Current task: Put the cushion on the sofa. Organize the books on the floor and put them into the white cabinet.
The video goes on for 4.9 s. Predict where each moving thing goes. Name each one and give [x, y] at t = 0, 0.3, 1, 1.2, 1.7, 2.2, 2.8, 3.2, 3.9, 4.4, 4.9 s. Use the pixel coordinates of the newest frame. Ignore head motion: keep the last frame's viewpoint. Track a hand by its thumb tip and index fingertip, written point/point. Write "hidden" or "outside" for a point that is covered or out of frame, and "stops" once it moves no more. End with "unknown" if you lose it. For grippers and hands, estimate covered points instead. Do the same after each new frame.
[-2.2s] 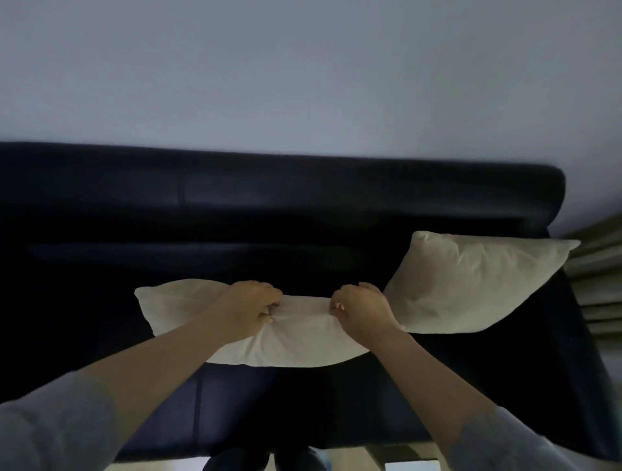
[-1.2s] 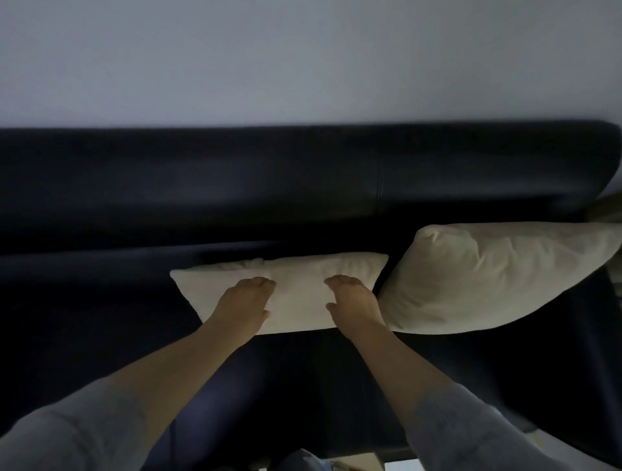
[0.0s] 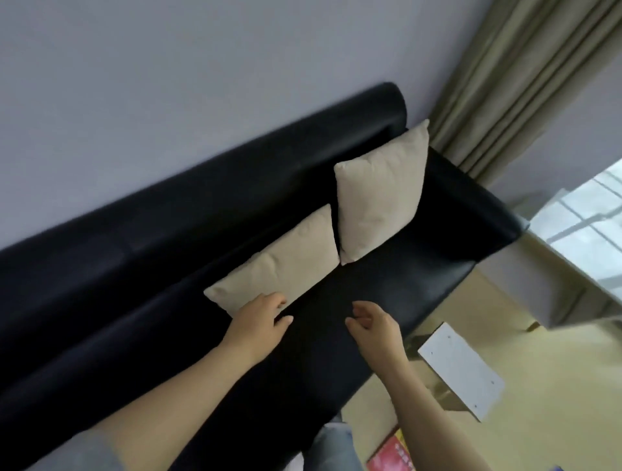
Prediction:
left hand: [293, 309]/[288, 292] [347, 382]/[348, 356] outside outside outside outside outside outside outside/[498, 469] [486, 454]/[488, 452] [483, 454]/[484, 452]
right hand: [347, 318]/[353, 301] [402, 423]/[410, 400] outside outside outside outside outside outside outside outside outside

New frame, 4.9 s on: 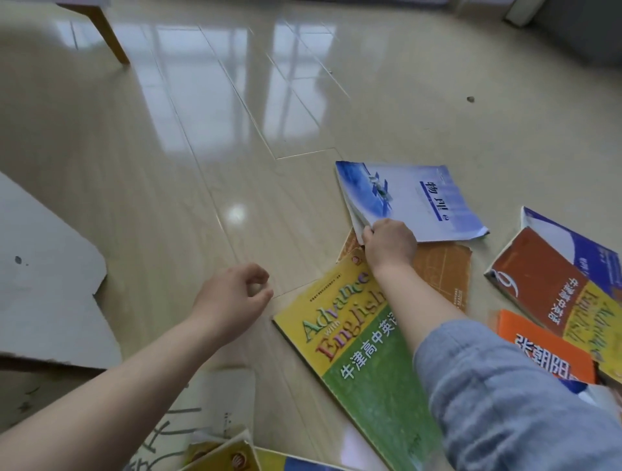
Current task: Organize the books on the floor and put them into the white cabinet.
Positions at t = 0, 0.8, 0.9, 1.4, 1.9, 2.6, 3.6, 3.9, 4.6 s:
pale blue physics textbook with satellite cover: [409, 202] [371, 274] [366, 282] [367, 437] [363, 457] [303, 443] hidden hidden hidden
blue math textbook: [593, 396] [593, 396] [593, 396] [593, 396] outside outside outside outside outside
left hand: [269, 283]/[269, 274] [341, 286]/[339, 294] [334, 317]/[335, 313] outside outside outside outside outside outside
right hand: [373, 221]/[376, 238] [466, 370]/[442, 351] [458, 380]/[442, 361] outside/[493, 440] outside outside outside outside outside

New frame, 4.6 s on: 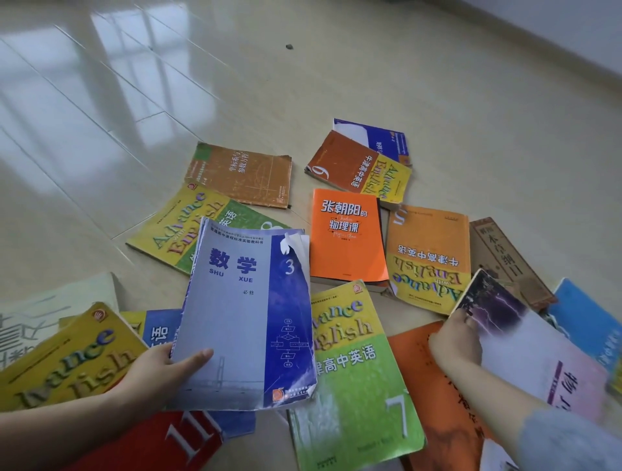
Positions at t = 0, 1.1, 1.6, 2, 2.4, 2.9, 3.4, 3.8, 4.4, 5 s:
blue math textbook: [248, 317] [237, 320] [237, 322] [235, 323] [240, 323] [193, 296] hidden hidden hidden hidden
pink physics textbook with lightning cover: [530, 350] [331, 286] [326, 287] [329, 285] [331, 263] [253, 309] [234, 315] [237, 312] [234, 297] [188, 258]
left hand: [215, 347]/[204, 360] [214, 341]/[205, 356] [206, 347]/[200, 362] [200, 344]/[185, 370] [192, 331]/[199, 357] [167, 311]/[207, 360] [199, 340]/[187, 370] [214, 326]/[205, 350] [213, 328]/[214, 301] [177, 299]/[176, 272]
right hand: [446, 335]/[462, 315] [286, 341]/[275, 281] [333, 318]/[341, 316] [329, 316]/[335, 323] [346, 297]/[345, 297] [311, 313]/[305, 311] [293, 320]/[312, 312] [280, 306]/[302, 304] [284, 285]/[288, 293] [249, 255]/[236, 272]

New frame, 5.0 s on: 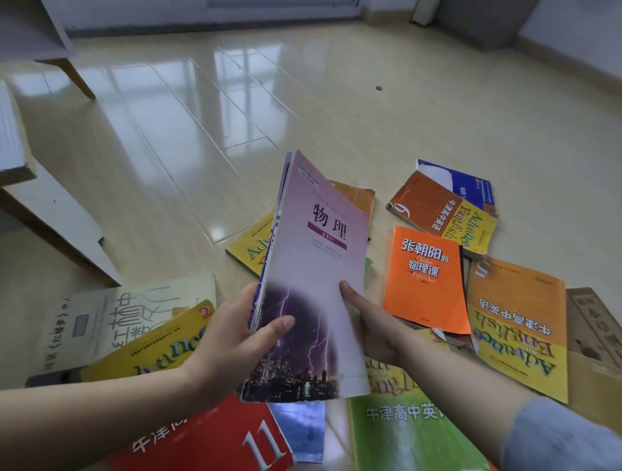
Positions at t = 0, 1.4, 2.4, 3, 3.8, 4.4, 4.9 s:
pink physics textbook with lightning cover: [311, 282] [342, 203] [344, 204] [343, 200] [341, 182] hidden hidden
left hand: [291, 316]/[294, 291] [290, 197]/[286, 194] [294, 200]/[284, 193] [293, 203]/[288, 196] [281, 187]/[275, 186] unknown
right hand: [342, 283]/[321, 296] [373, 198]/[371, 193] [356, 228]/[370, 215] [363, 222]/[375, 212] [360, 207]/[372, 207] unknown

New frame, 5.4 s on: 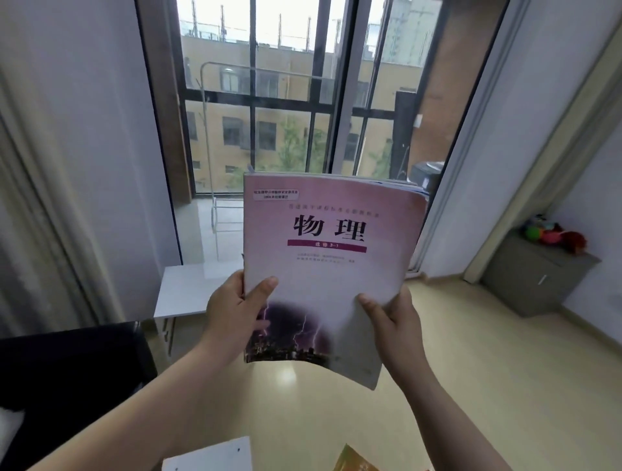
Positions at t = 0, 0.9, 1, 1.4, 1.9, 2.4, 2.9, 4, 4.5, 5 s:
pink physics textbook with lightning cover: [326, 272] [258, 174] [246, 176] [207, 190] [192, 199] [193, 255] [201, 335] [205, 347] [199, 337] [191, 343]
left hand: [272, 275]/[269, 278] [235, 183]/[233, 191] [227, 186]/[225, 192] [194, 197]/[188, 200] [182, 207]/[177, 209] [191, 266]/[188, 268] [201, 348]/[197, 354] [204, 364]/[205, 363] [197, 353]/[196, 352] [193, 356]/[194, 355]
right hand: [364, 293]/[377, 281] [278, 178]/[281, 175] [265, 180]/[266, 176] [226, 193]/[223, 186] [207, 201]/[206, 198] [206, 250]/[205, 249] [211, 324]/[211, 322] [209, 339]/[208, 333] [202, 330]/[202, 323] [202, 351]/[204, 341]

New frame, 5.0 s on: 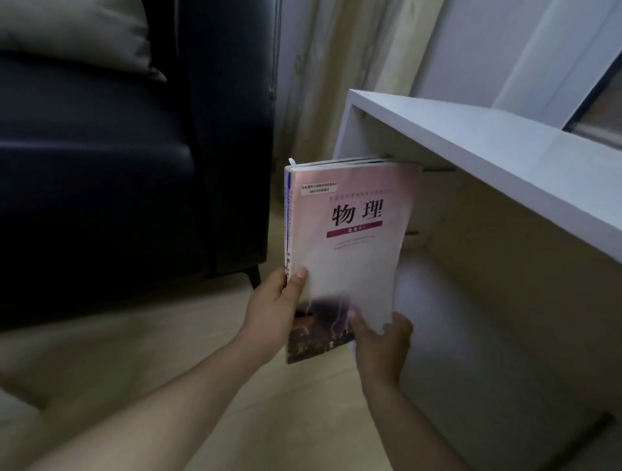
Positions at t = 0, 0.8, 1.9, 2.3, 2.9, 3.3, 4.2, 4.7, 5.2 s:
pink physics textbook with lightning cover: [348, 254] [389, 228] [389, 204] [393, 202] [396, 203] [396, 200] [396, 200] [402, 207] [396, 202]
left hand: [300, 265]/[306, 267] [344, 236]/[349, 242] [351, 217]/[349, 220] [353, 217]/[348, 235] [340, 248]/[324, 241] [350, 230]/[346, 230] [344, 232]/[343, 234] [336, 253]/[323, 246] [341, 240]/[341, 237]
right hand: [348, 312]/[382, 309] [365, 286]/[390, 280] [361, 262]/[387, 257] [363, 260]/[388, 254] [363, 263]/[387, 259] [352, 250]/[385, 243] [354, 259]/[383, 248] [359, 261]/[388, 252] [361, 201]/[398, 187]

